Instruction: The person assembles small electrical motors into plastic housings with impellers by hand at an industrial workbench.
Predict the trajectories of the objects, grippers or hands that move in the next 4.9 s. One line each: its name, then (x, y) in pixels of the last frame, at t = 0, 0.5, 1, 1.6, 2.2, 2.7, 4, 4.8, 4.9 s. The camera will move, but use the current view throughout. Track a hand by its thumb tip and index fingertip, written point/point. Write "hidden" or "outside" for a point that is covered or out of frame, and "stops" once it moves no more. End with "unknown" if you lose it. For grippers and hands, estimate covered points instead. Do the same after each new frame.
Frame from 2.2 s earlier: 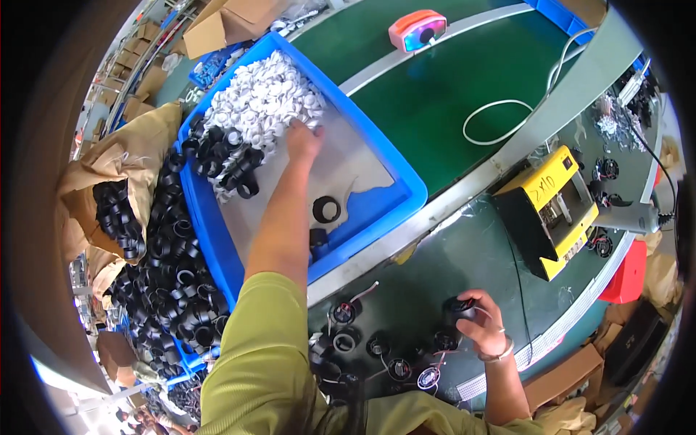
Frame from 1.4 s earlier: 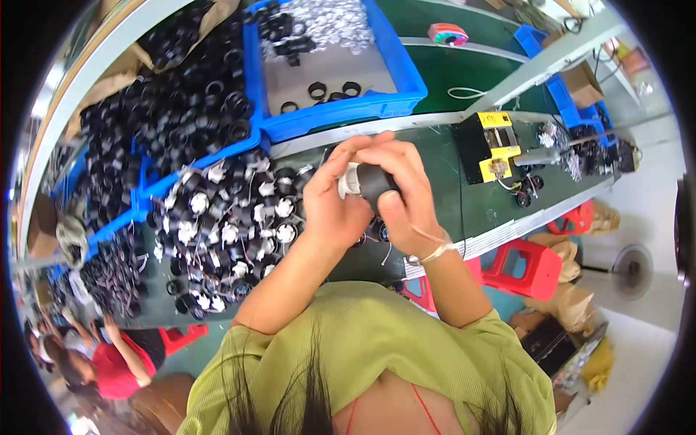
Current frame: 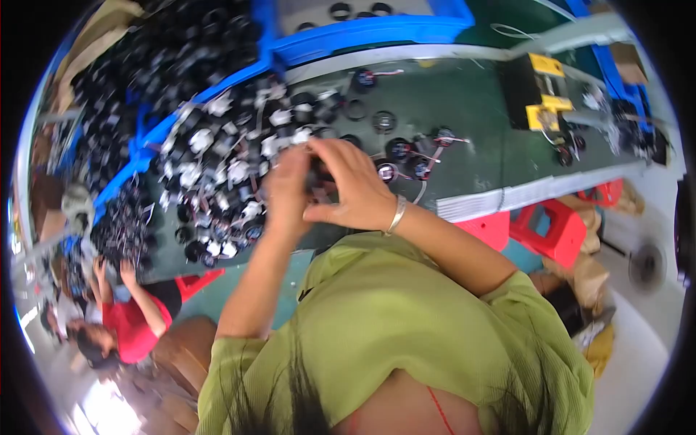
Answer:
black motor housing with wires: (443, 136) (439, 131) (477, 113) (476, 61) (334, 185) (336, 215) hidden hidden hidden
white plastic impeller: hidden hidden hidden (355, 6) (314, 171) hidden hidden hidden hidden
black motor housing with wires: (363, 79) (363, 79) (363, 79) (363, 79) (363, 79) (363, 79) (392, 86) (423, 93) (424, 95)
left hand: (281, 151)/(298, 147) (195, 99)/(169, 96) outside outside (278, 146)/(317, 101) (294, 230)/(344, 123) outside outside outside
right hand: (316, 208)/(320, 144) (442, 145)/(435, 124) (471, 124)/(482, 103) (503, 61)/(474, 46) (320, 189)/(328, 145) (339, 224)/(334, 184) (394, 91)/(395, 77) (421, 107)/(425, 85) (423, 108)/(427, 87)

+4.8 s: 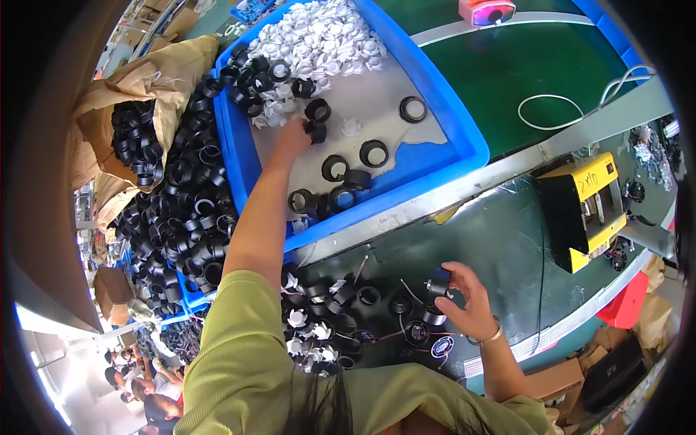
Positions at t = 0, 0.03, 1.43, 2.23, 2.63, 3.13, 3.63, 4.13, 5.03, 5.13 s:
black motor housing with wires: (439, 282) (441, 283) outside outside outside outside hidden hidden hidden hidden
black motor housing with wires: (434, 314) (434, 314) (434, 314) (434, 314) (434, 314) (434, 314) (434, 314) (457, 285) (339, 414) outside
white plastic impeller: hidden hidden hidden hidden hidden hidden hidden hidden (310, 367) (293, 406)
left hand: (310, 128)/(304, 120) (312, 131)/(306, 123) (251, 423)/outside outside outside outside/(308, 427) (268, 323)/(254, 315) (293, 224)/(285, 211) (271, 331)/(295, 355) (256, 374)/(275, 398)
right hand: (435, 303)/(443, 268) (438, 304)/(445, 269) outside outside outside outside (434, 329)/(439, 315) (446, 294)/(447, 273) outside/(331, 386) outside/(294, 420)

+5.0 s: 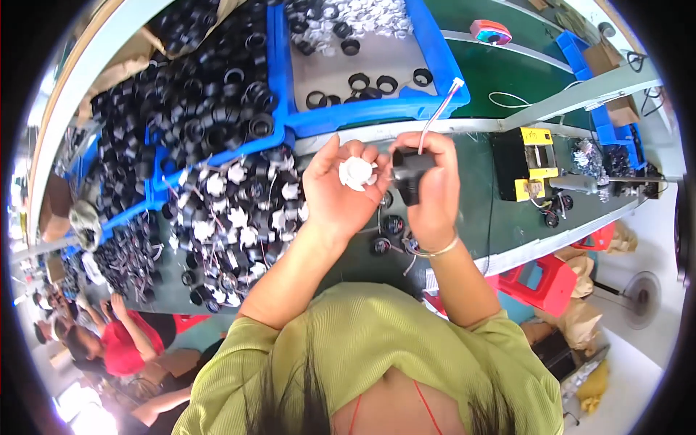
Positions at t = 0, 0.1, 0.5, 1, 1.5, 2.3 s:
black motor housing with wires: (412, 174) (374, 210) (326, 287) (322, 298) (338, 264) hidden
white plastic impeller: (357, 173) (343, 201) (311, 276) (306, 288) hidden hidden
black motor housing with wires: (385, 199) (385, 199) (385, 199) (385, 199) (385, 199) (402, 179)
left hand: (331, 135)/(351, 154) (311, 164)/(332, 184) (276, 249)/(315, 232) (274, 263)/(316, 242) (332, 245)/(345, 229) (308, 96)/(300, 79)
right hand: (439, 170)/(410, 145) (381, 210)/(377, 175) (328, 291)/(333, 248) (323, 305)/(327, 261) (334, 272)/(334, 244) (393, 192)/(400, 168)

